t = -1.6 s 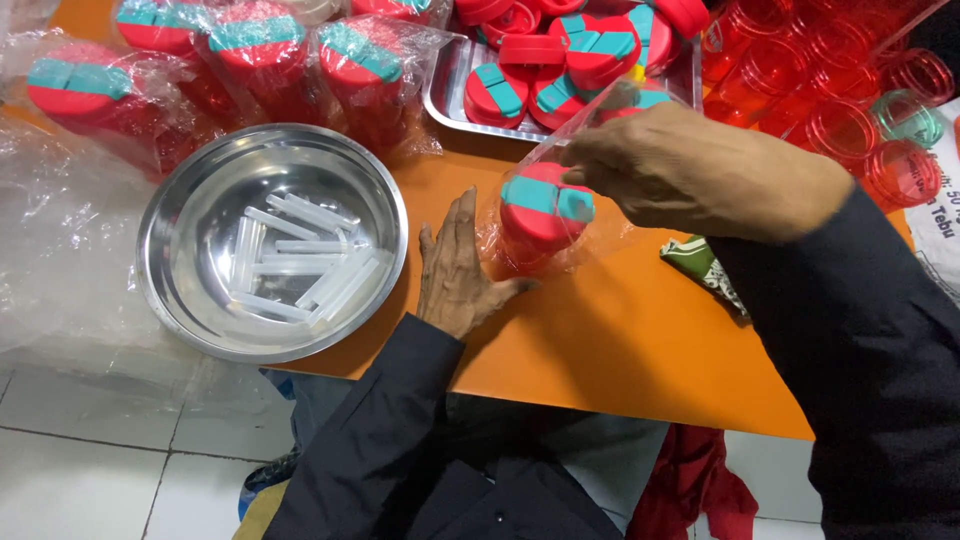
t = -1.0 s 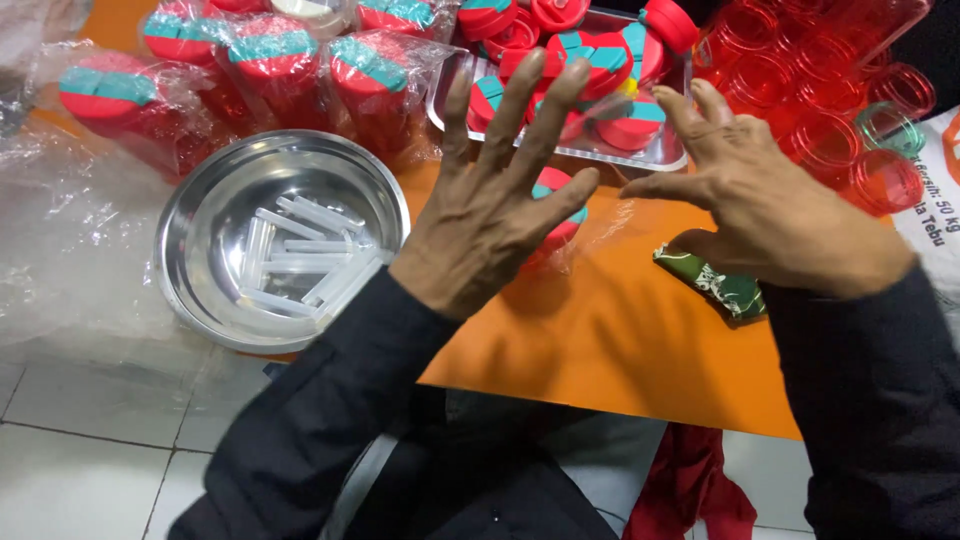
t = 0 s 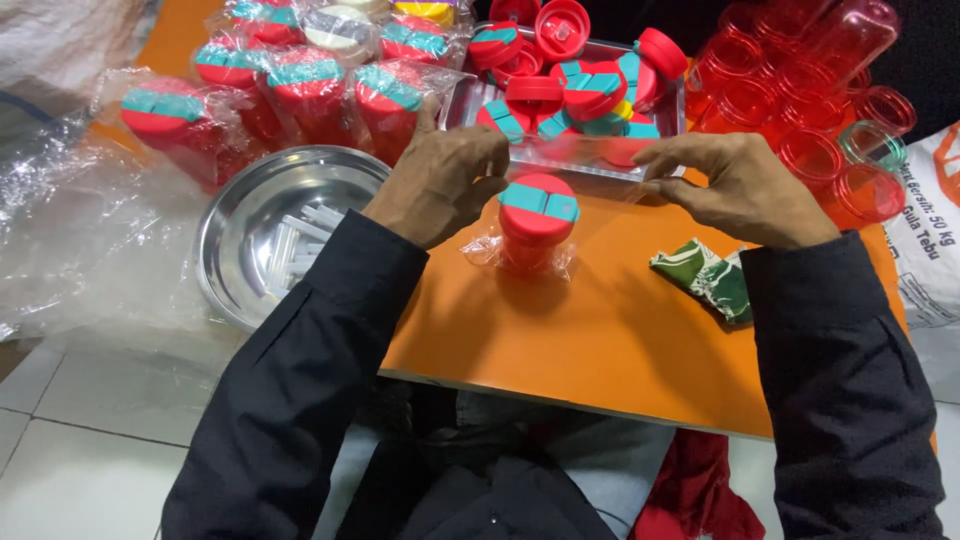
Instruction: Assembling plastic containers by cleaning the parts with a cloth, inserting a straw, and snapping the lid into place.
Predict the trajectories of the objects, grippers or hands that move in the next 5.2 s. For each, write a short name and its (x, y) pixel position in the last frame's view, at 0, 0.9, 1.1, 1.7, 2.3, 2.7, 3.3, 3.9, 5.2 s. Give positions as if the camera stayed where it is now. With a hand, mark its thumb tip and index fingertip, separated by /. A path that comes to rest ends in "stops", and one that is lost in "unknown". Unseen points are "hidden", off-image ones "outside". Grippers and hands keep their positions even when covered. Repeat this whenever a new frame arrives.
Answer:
clear plastic bag: (552, 195) (552, 187) (544, 189) (534, 200) (541, 205) (541, 199) (532, 202) (540, 217) (535, 230)
left hand: (491, 176)/(486, 181) (527, 208)/(519, 159) (527, 213)/(523, 183) (513, 199)/(498, 190) (537, 272)/(513, 157) (534, 259)/(512, 156) (506, 199)/(497, 176) (481, 201)/(492, 193) (487, 249)/(466, 221)
right hand: (648, 185)/(634, 166) (638, 167)/(651, 124) (613, 218)/(637, 126) (553, 258)/(595, 157) (517, 266)/(583, 169) (563, 274)/(592, 171) (587, 214)/(596, 174) (604, 233)/(600, 211) (563, 267)/(558, 265)

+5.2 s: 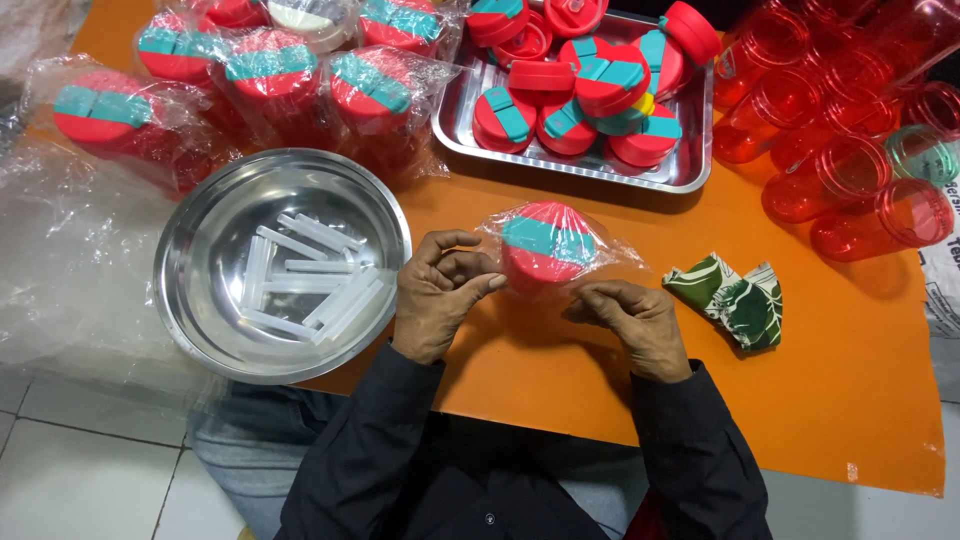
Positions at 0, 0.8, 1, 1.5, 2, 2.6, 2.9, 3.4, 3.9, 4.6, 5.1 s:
red container with red and teal lid: (546, 251) (546, 251) (546, 251) (539, 246) (545, 240) (540, 242) (538, 240) (515, 235) (510, 247) (501, 263) (510, 259)
clear plastic bag: (555, 255) (558, 254) (558, 248) (534, 242) (537, 238) (532, 240) (536, 235) (516, 229) (510, 245) (499, 263) (510, 256)
left hand: (500, 274)/(475, 239) (508, 272)/(478, 234) (506, 273)/(479, 233) (503, 269)/(478, 232) (501, 267)/(474, 242) (598, 309)/(500, 238) (591, 303)/(496, 209) (540, 287)/(494, 182) (537, 300)/(502, 182) (518, 312)/(461, 211) (557, 292)/(510, 208)
right hand: (584, 293)/(577, 289) (676, 296)/(681, 256) (672, 252)/(732, 197) (509, 298)/(540, 194) (507, 284)/(562, 199) (504, 263)/(570, 207) (504, 268)/(567, 218) (538, 289)/(567, 240) (489, 308)/(501, 199) (482, 271)/(498, 204) (486, 274)/(510, 206)

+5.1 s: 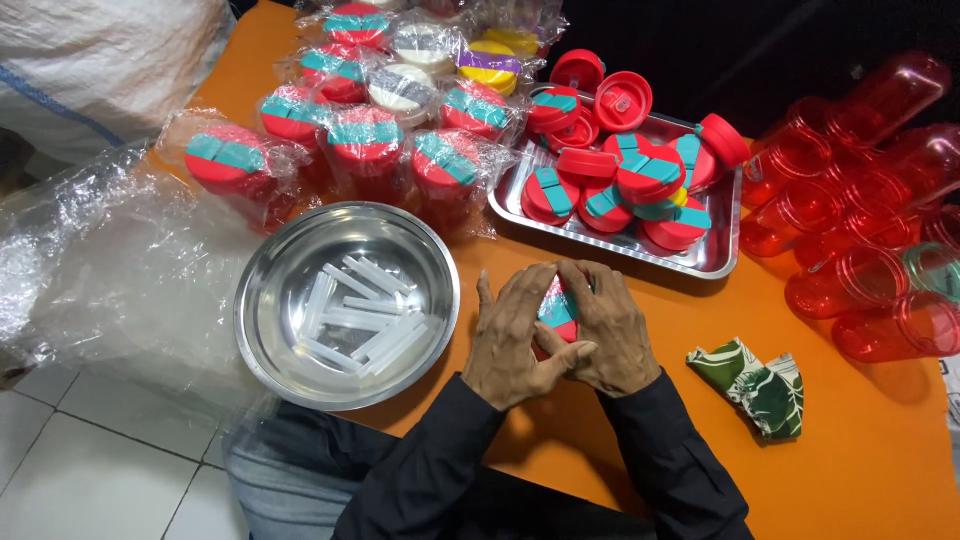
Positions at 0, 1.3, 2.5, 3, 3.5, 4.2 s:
red container with red and teal lid: (555, 315) (569, 311) (474, 25) outside outside outside
clear plastic bag: (555, 312) (569, 311) (471, 25) outside outside outside
left hand: (597, 350)/(561, 269) (569, 357)/(564, 272) (452, 7)/outside (446, 29)/outside (442, 13)/outside (429, 21)/outside
right hand: (529, 326)/(558, 267) (557, 348)/(592, 268) (449, 45)/outside outside outside (404, 3)/outside

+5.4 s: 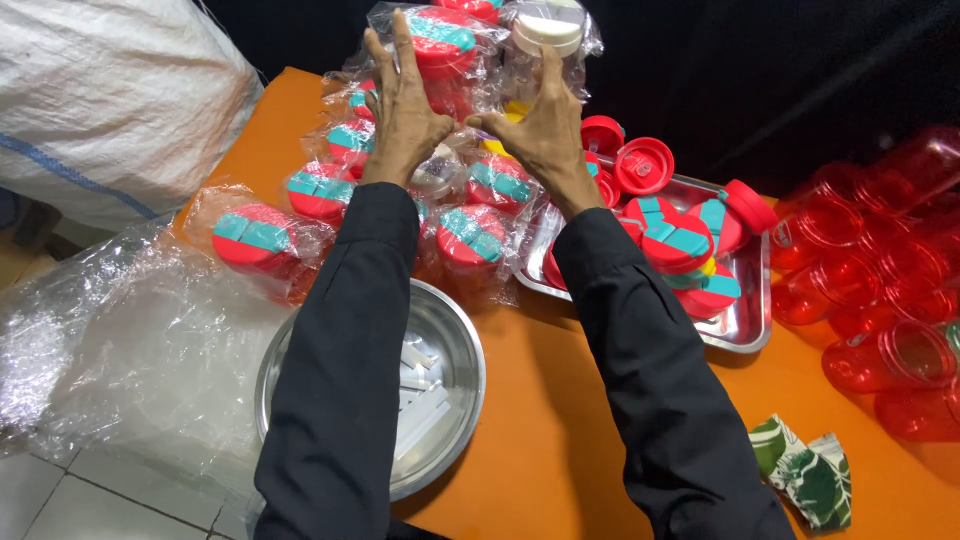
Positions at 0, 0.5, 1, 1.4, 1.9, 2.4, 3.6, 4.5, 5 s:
translucent red cup: (918, 172) (918, 172) (918, 172) (918, 172) (918, 172) outside (686, 437) (589, 365) (582, 375)
green and white patterned cloth: (802, 471) (802, 471) (802, 471) (802, 471) (802, 471) (802, 471) (802, 471) (590, 373) (567, 380)
left hand: (462, 120)/(393, 15) (460, 133)/(393, 22) (559, 225)/(545, 212) (686, 313)/(663, 305) (807, 342)/(882, 278) (892, 314)/outside (681, 425)/(648, 355) (572, 352)/(576, 334) (558, 343)/(567, 331)
right hand: (461, 116)/(531, 41) (524, 182)/(571, 121) (595, 279)/(601, 282) (698, 341)/(697, 341) (913, 315)/(952, 298) (942, 232)/outside (770, 455)/(807, 401) (629, 409)/(624, 399) (602, 423)/(590, 397)

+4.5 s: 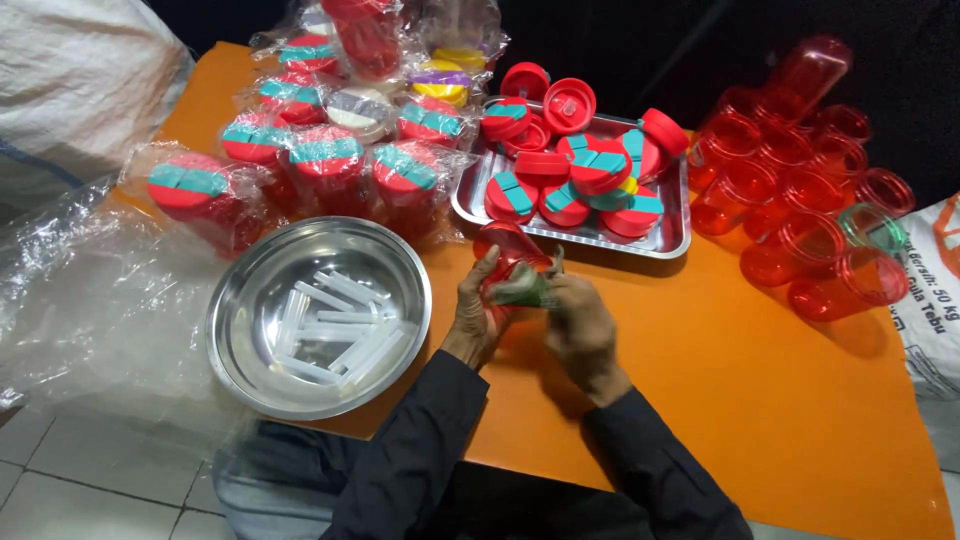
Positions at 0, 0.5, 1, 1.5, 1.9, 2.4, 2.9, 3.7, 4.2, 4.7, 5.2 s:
translucent red cup: (510, 258) (509, 269) (501, 268) (511, 280) (514, 277) (504, 276) (520, 285) (509, 279) (514, 284) stops
green and white patterned cloth: (525, 287) (509, 302) (503, 282) (511, 284) (519, 286) (506, 282) (519, 290) (511, 282) (513, 276) stops
left hand: (499, 258)/(505, 246) (486, 249)/(496, 244) (486, 241)/(484, 249) (470, 247)/(480, 250) (489, 243)/(497, 247) (479, 242)/(483, 244) (487, 250)/(499, 259) (474, 249)/(486, 257) (482, 250)/(493, 262) (478, 253)/(493, 257) (498, 253)/(500, 257)
right hand: (551, 296)/(545, 287) (537, 324)/(521, 298) (478, 353)/(477, 291) (483, 350)/(474, 297) (520, 333)/(505, 310) (504, 319)/(505, 301) (479, 354)/(483, 290) (487, 357)/(495, 291) (506, 352)/(495, 317) (483, 341)/(490, 286) (518, 355)/(506, 318)

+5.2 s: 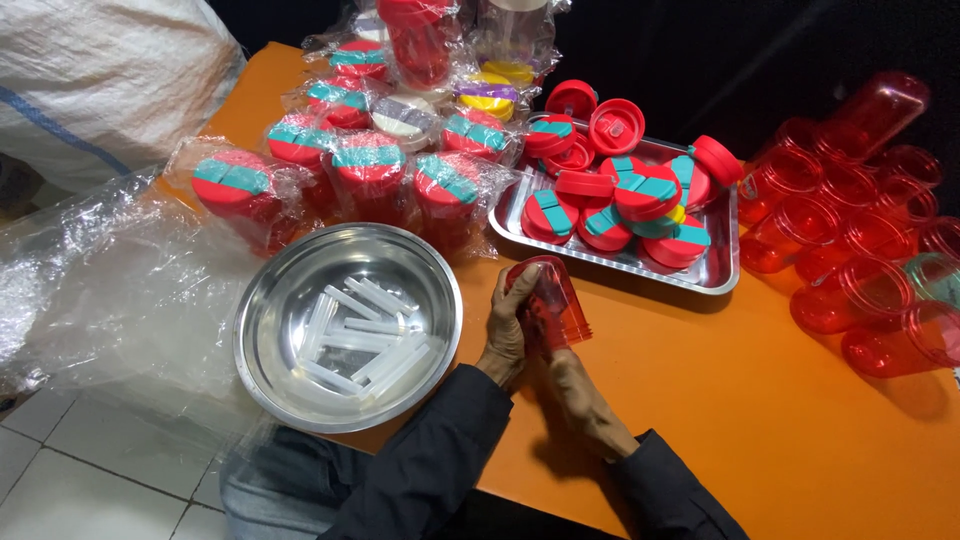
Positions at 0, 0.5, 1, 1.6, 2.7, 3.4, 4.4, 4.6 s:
translucent red cup: (550, 303) (550, 301) (545, 302) (542, 284) (558, 274) (572, 309) (567, 301) (546, 285)
green and white patterned cloth: (549, 294) (546, 294) (541, 297) (550, 336) (541, 297) (600, 251) (611, 247) (577, 266)
left hand: (539, 269)/(540, 273) (522, 263)/(539, 273) (508, 262)/(529, 264) (520, 248)/(543, 257) (538, 267)/(556, 250) (571, 295)/(584, 272) (580, 296)/(579, 266) (534, 269)/(544, 255)
right hand: (544, 375)/(534, 335) (528, 369)/(518, 298) (507, 342)/(522, 334) (552, 354)/(541, 340) (542, 361)/(533, 317) (602, 317)/(606, 264) (591, 326)/(613, 264) (558, 350)/(578, 288)

